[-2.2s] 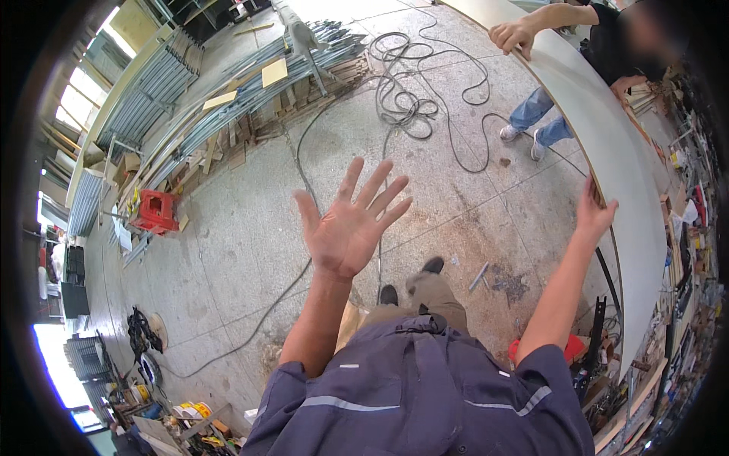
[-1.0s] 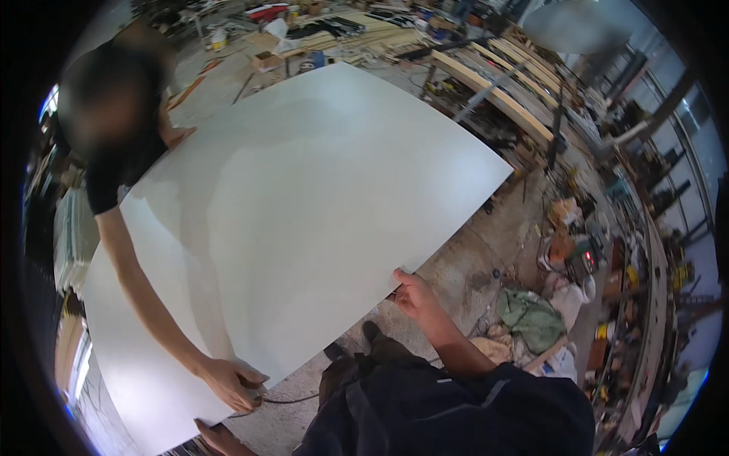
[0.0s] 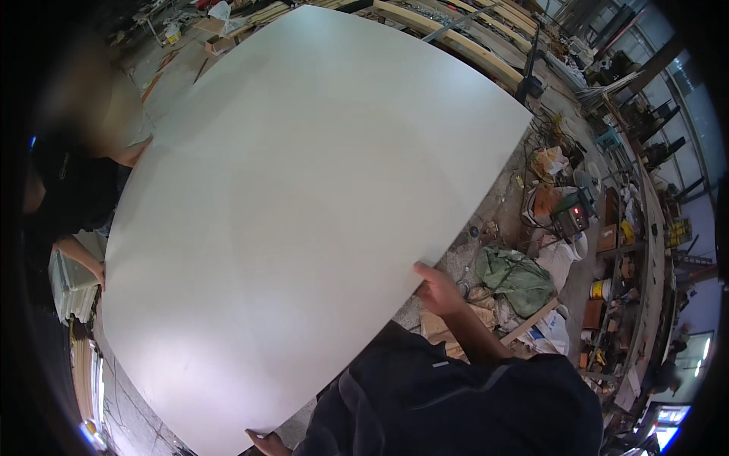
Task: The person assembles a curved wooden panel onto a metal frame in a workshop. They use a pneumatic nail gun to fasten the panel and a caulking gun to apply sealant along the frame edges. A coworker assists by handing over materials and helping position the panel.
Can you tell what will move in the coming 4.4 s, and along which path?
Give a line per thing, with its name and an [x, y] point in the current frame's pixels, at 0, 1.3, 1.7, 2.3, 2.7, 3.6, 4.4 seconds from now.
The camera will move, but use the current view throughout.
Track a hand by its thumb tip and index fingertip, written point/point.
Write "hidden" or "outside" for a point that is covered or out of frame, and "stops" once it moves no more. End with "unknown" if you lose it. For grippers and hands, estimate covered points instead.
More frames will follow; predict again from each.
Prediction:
large white panel: [290, 205] [309, 173] [324, 176] [335, 179] [337, 179] [351, 159] [353, 160]
left hand: [269, 432]/[252, 429] [263, 414]/[248, 416] [269, 417]/[251, 416] [290, 421]/[274, 418] [281, 422]/[282, 415] [322, 385]/[319, 376] [326, 406]/[324, 394]
right hand: [418, 258]/[408, 249] [449, 190]/[441, 189] [454, 184]/[447, 183] [465, 175]/[456, 176] [473, 173]/[465, 174] [422, 268]/[406, 268] [475, 191]/[463, 189]

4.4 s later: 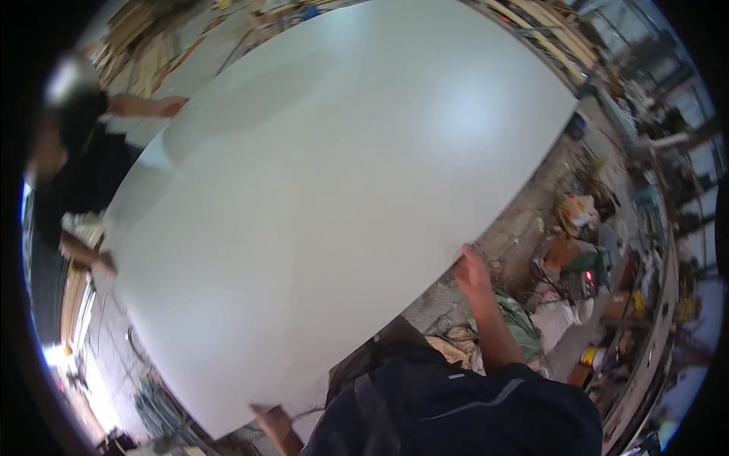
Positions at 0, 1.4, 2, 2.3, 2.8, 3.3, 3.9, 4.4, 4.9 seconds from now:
large white panel: [330, 182] [400, 141] [457, 101] [469, 87] [489, 86] [501, 75] [482, 78] [484, 79] [500, 76]
left hand: [251, 405]/[254, 394] [270, 302]/[288, 291] [453, 147]/[449, 157] [459, 148]/[449, 152] [492, 134]/[491, 129] [516, 108]/[513, 106] [498, 90]/[495, 88] [485, 81]/[483, 85] [503, 74]/[499, 81]
right hand: [460, 250]/[449, 242] [434, 277]/[420, 277] [497, 305]/[490, 305] [523, 226]/[513, 229] [533, 182]/[524, 187] [527, 181]/[520, 181] [527, 195]/[517, 192] [526, 190]/[519, 185] [526, 210]/[516, 198]

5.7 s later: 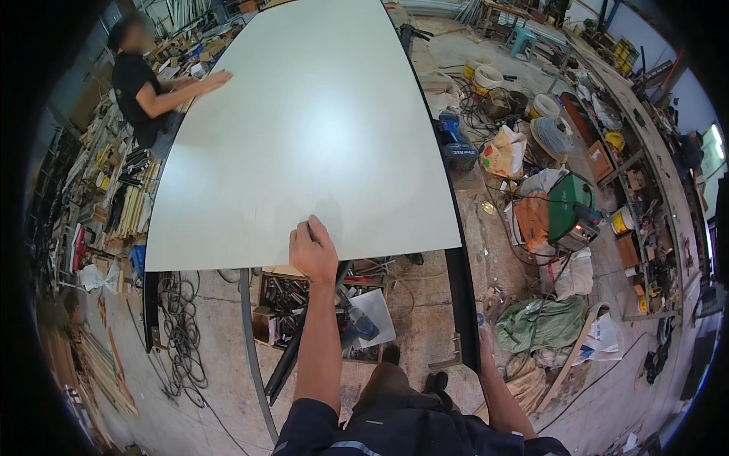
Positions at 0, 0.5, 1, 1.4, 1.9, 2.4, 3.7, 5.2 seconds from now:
large white panel: [308, 120] [316, 121] [304, 72] stops
left hand: [315, 218]/[317, 230] [310, 200]/[308, 209] [325, 254]/[313, 255] [405, 281]/[401, 283] [513, 138]/[508, 140] [473, 78]/[471, 83] [400, 12]/[398, 15] unknown
right hand: [475, 327]/[460, 333] [462, 327]/[457, 328] [506, 344]/[502, 347] [564, 316]/[559, 319] [577, 256]/[574, 258] [549, 168]/[548, 171] [451, 29]/[449, 31] outside

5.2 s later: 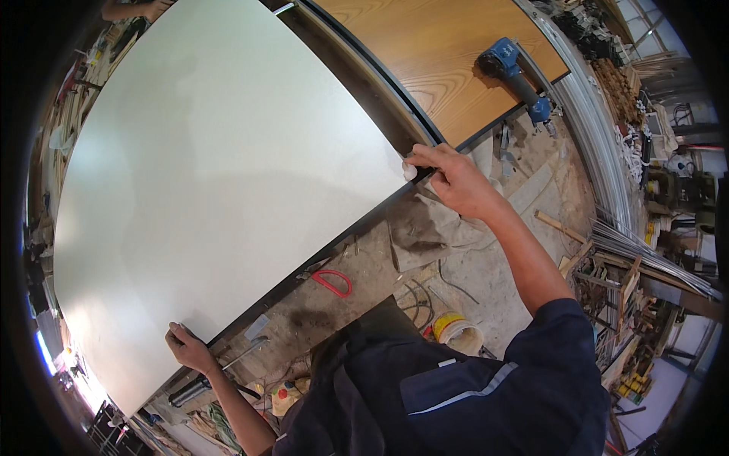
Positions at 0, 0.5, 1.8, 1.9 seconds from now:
small white paper scrap: [409, 171] [409, 175] [192, 425] [186, 436]
right hand: [438, 174]/[416, 147] [434, 168]/[416, 142] [383, 260]/[343, 214] [369, 277]/[324, 233]

